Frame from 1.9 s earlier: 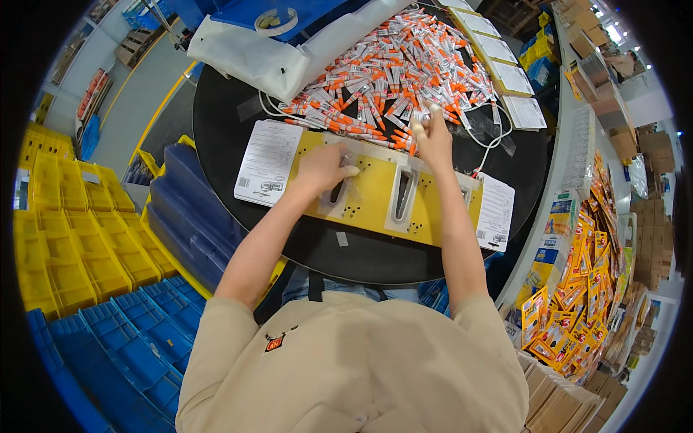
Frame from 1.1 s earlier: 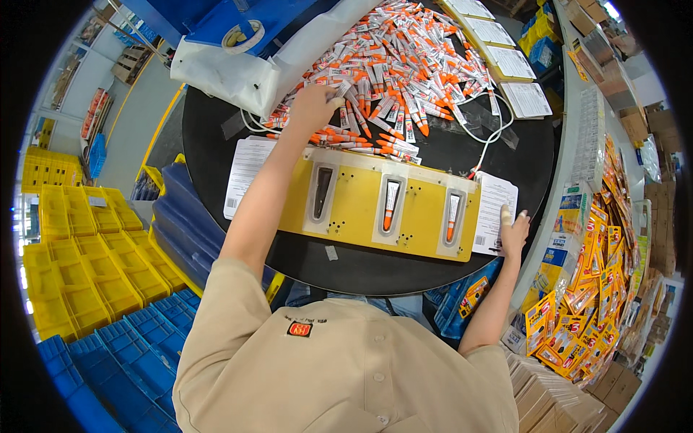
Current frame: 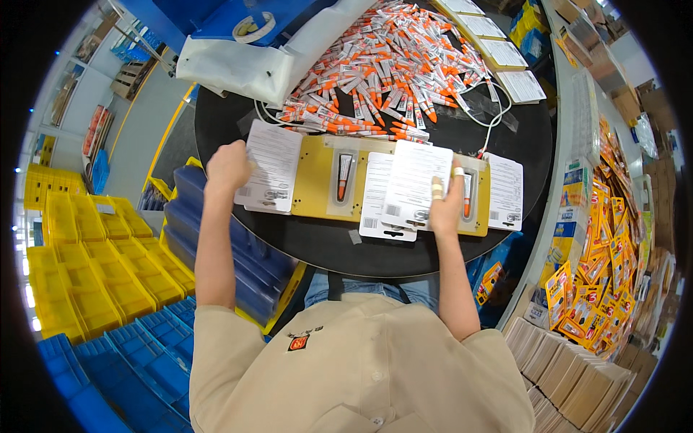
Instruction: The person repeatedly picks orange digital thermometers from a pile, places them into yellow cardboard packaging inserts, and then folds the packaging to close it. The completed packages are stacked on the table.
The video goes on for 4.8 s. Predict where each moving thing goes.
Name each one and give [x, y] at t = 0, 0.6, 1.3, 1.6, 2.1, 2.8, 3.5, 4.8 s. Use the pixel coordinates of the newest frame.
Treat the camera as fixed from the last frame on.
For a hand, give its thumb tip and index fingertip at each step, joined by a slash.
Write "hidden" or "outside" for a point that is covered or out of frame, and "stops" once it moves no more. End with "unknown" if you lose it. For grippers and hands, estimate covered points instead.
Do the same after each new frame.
yellow three-slot jig: [390, 184] [390, 184] [277, 145] [239, 123] hidden hidden hidden hidden
yellow three-slot jig: [479, 30] [479, 30] [514, 97] [493, 154] [405, 188] [394, 183] stops
white printed backing card: [418, 184] [451, 203] [451, 203] hidden hidden hidden hidden hidden
white printed backing card: [271, 165] [327, 186] [244, 108] hidden hidden hidden hidden hidden
stack of clear plastic blisters: hidden hidden hidden hidden hidden [276, 178] [462, 196] [346, 182]
bunch of sealed yellow packages: hidden hidden hidden hidden [409, 194] [361, 190] hidden hidden
left hand: [247, 162]/[240, 156] [338, 197]/[338, 161] [371, 192]/[369, 174] [395, 251]/[393, 228] [272, 223]/[262, 186] [295, 174]/[286, 152] [474, 198]/[457, 179] [365, 164]/[349, 156]
right hand: [447, 175]/[454, 162] [530, 175]/[541, 181] [438, 273]/[429, 276] [519, 211]/[530, 209] [467, 253]/[469, 256] [368, 228]/[355, 213] [578, 153]/[583, 147] [458, 90]/[470, 86]

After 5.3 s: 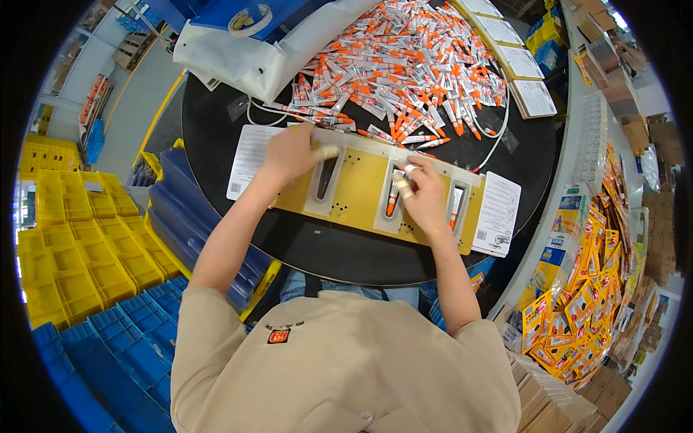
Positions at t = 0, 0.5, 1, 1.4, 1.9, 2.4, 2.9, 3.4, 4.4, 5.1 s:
round black turntable: [370, 132] [370, 132] [370, 132] [370, 132] [370, 132] [376, 112] [374, 115] [370, 124] stops
yellow three-slot jig: [377, 193] [377, 193] [377, 193] [377, 193] [377, 193] [342, 184] [231, 124] hidden hidden hidden
yellow three-slot jig: [496, 35] [496, 35] [496, 35] [496, 35] [496, 35] [511, 59] [501, 155] [391, 195] [379, 193] [379, 193]
stack of clear plastic blisters: hidden hidden hidden hidden hidden hidden hidden hidden [437, 232] [446, 207]
orange-capped tube: hidden [347, 118] [330, 172] [330, 172] hidden hidden hidden hidden hidden hidden
white printed backing card: [498, 213] [497, 214] [466, 205] [362, 195] [372, 197] [372, 197] hidden hidden hidden hidden
white printed backing card: hidden hidden [508, 201] [404, 188] [433, 214] [433, 214] [433, 214] hidden hidden hidden
white printed backing card: [251, 160] [251, 160] [259, 164] [288, 162] [309, 177] [268, 155] hidden hidden hidden hidden
bunch of sealed yellow packages: hidden hidden hidden hidden hidden hidden hidden [391, 203] [525, 150] hidden
left hand: [333, 146]/[310, 138] [342, 122]/[348, 115] [258, 157]/[231, 137] [257, 152]/[249, 142] [325, 196]/[325, 152] [324, 169]/[325, 137] [365, 236]/[364, 234] [256, 187]/[255, 189] [442, 238]/[451, 222] [450, 205]/[435, 186]
right hand: [402, 175]/[404, 165] [507, 210]/[520, 205] [513, 219]/[518, 211] [424, 187]/[435, 175] [484, 197]/[495, 180] [502, 235]/[496, 240] [496, 245]/[495, 238] [454, 261]/[453, 262] [524, 185]/[528, 181] [459, 112]/[471, 112]

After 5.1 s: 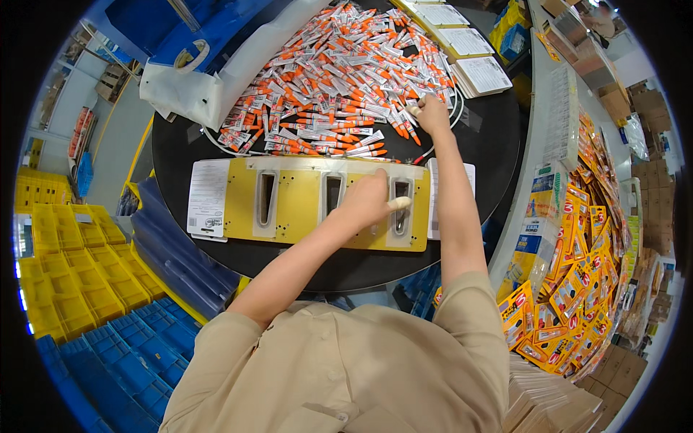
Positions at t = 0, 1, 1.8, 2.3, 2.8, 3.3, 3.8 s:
stack of clear plastic blisters: [396, 206] [295, 203] hidden hidden hidden hidden hidden
orange-capped tube: [418, 106] [394, 213] [394, 213] [394, 213] [394, 213] [394, 213] hidden
orange-capped tube: hidden [365, 150] [340, 201] [340, 201] [340, 201] hidden hidden
orange-capped tube: hidden hidden hidden hidden [259, 130] [264, 201] [264, 201]
white printed backing card: hidden hidden [463, 199] [462, 196] [452, 198] [322, 212] [324, 212]
white printed backing card: hidden hidden hidden hidden [476, 191] [349, 189] [389, 211]
white printed backing card: [208, 198] [208, 198] [208, 198] [208, 198] [208, 198] [208, 198] [235, 200]
left hand: [400, 204]/[383, 187] [307, 187]/[299, 181] [268, 116]/[276, 111] [259, 131]/[267, 126] [269, 140]/[262, 130] [262, 195]/[251, 179] [214, 202]/[209, 194]
right hand: [408, 108]/[422, 106] [359, 153]/[355, 141] [469, 196]/[489, 192] [472, 193]/[484, 184] [489, 198]/[495, 196] [362, 185]/[371, 185] [396, 216]/[406, 194]

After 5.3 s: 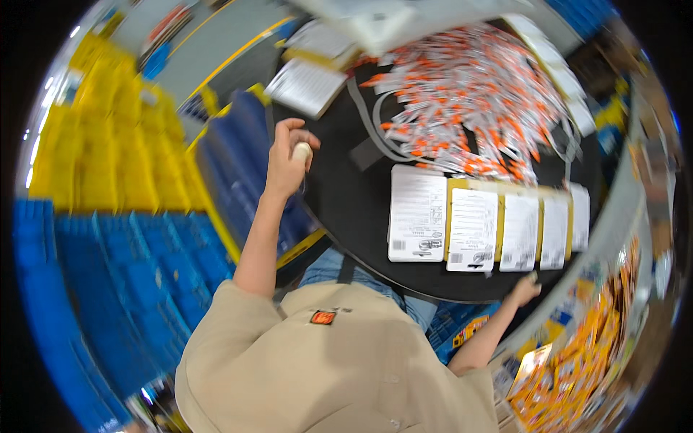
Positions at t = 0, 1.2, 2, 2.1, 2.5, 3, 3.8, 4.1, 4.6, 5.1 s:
yellow three-slot jig: [552, 67] [442, 209] stops
stack of clear plastic blisters: hidden [287, 195] [361, 178] [449, 211] [495, 248] [457, 220] [403, 178] hidden hidden hidden
bunch of sealed yellow packages: hidden [448, 226] [614, 311] [599, 395] hidden hidden hidden hidden hidden hidden
orange-capped tube: hidden hidden hidden hidden hidden [564, 177] hidden hidden [516, 250] [516, 250]
orange-capped tube: hidden hidden hidden hidden hidden hidden [479, 162] [480, 193] [460, 216] [460, 216]
orange-capped tube: hidden hidden hidden hidden hidden hidden hidden hidden [464, 105] [413, 177]
left hand: [300, 147]/[304, 129] [287, 187]/[282, 183] [368, 167]/[362, 150] [459, 218]/[461, 196] [504, 256]/[495, 233] [472, 218]/[469, 205] [425, 177]/[414, 159] [407, 163]/[394, 145] [446, 113]/[455, 110] [404, 184]/[402, 165]
right hand: [535, 273]/[539, 287] [432, 265]/[438, 239] [593, 316]/[596, 323] [585, 357]/[589, 366] [564, 168]/[570, 169] [545, 175]/[551, 173] [476, 163]/[487, 164] [481, 195]/[481, 183] [506, 245]/[520, 230] [539, 268]/[549, 266]

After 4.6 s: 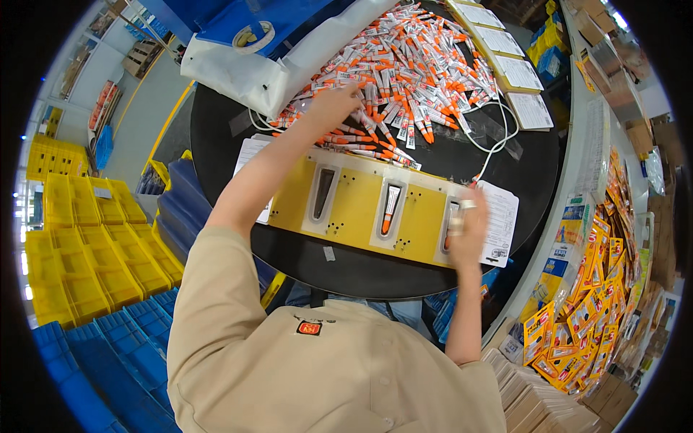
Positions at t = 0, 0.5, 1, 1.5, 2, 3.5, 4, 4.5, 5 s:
yellow three-slot jig: [374, 207] [374, 207] [374, 207] [374, 207] [374, 207] [235, 123] hidden hidden hidden
yellow three-slot jig: [496, 45] [496, 45] [496, 45] [496, 45] [496, 45] [495, 166] [390, 201] [382, 201] [382, 201]
stack of clear plastic blisters: hidden hidden hidden hidden hidden [329, 239] [249, 211] [254, 201] [442, 241]
orange-capped tube: [357, 95] [325, 192] [320, 194] [320, 194] [320, 194] hidden hidden hidden hidden
white printed backing card: [498, 222] [497, 221] [373, 227] [369, 214] [359, 215] hidden hidden hidden hidden
white printed backing card: hidden hidden [412, 214] [437, 230] [434, 231] [434, 231] hidden hidden hidden
bunch of sealed yellow packages: hidden hidden hidden hidden hidden hidden [452, 220] [379, 205] [552, 176]
left hand: [347, 110]/[356, 103] [327, 199]/[317, 182] [315, 185]/[291, 162] [321, 189]/[293, 160] [245, 173]/[226, 163] [339, 225]/[340, 222] [250, 184]/[254, 187] [251, 176]/[252, 177] [451, 242]/[453, 224]
right hand: [457, 217]/[466, 196] [510, 223]/[521, 216] [431, 218]/[435, 215] [450, 235]/[461, 214] [373, 216]/[385, 190] [499, 248]/[507, 246] [449, 274]/[454, 278] [385, 248]/[376, 227] [554, 209]/[555, 208]

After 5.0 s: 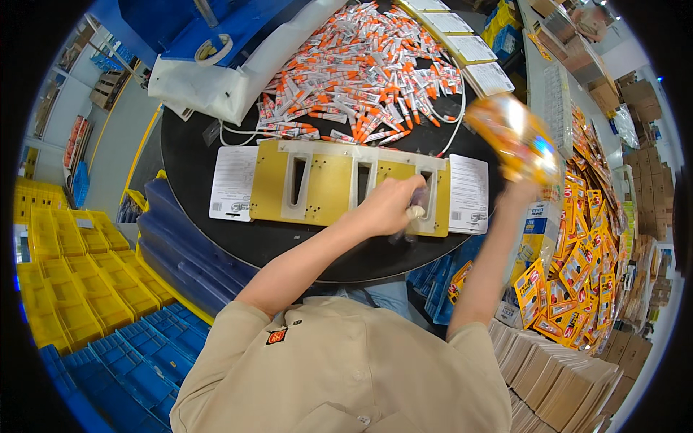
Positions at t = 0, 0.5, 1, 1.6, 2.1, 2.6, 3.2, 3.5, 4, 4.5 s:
stack of clear plastic blisters: [412, 211] [422, 196] [368, 190] [331, 182] hidden hidden hidden hidden hidden hidden
orange-capped tube: hidden [430, 110] [438, 137] [425, 195] [425, 195] [425, 195] [425, 195] [425, 195] hidden hidden
orange-capped tube: hidden hidden hidden [410, 111] [363, 189] [363, 187] [363, 187] hidden hidden hidden
orange-capped tube: hidden hidden hidden hidden hidden [327, 101] [302, 179] [302, 179] hidden hidden
white printed backing card: hidden hidden hidden hidden [467, 193] [471, 196] [449, 190] [339, 198] [346, 197] [346, 197]
white printed backing card: hidden hidden hidden hidden hidden hidden [484, 176] [369, 183] [408, 202] [407, 203]
white printed backing card: [234, 183] [234, 183] [234, 183] [234, 183] [234, 183] [234, 183] [238, 183] [224, 172] [275, 188] [282, 187]
left hand: [420, 211]/[420, 194] [435, 194]/[412, 177] [385, 182]/[372, 173] [341, 168]/[332, 164] [306, 170]/[280, 157] [324, 117]/[320, 111] [246, 172]/[225, 166] [213, 172]/[203, 167] [253, 188]/[244, 172] [294, 194]/[294, 164]
right hand: [521, 167]/[522, 166] [435, 112]/[437, 107] [431, 133]/[438, 125] [411, 110]/[422, 111] [372, 171]/[373, 157] [479, 192]/[493, 186] [484, 191]/[490, 187] [386, 180]/[394, 176] [418, 205]/[428, 186] [507, 186]/[501, 197]

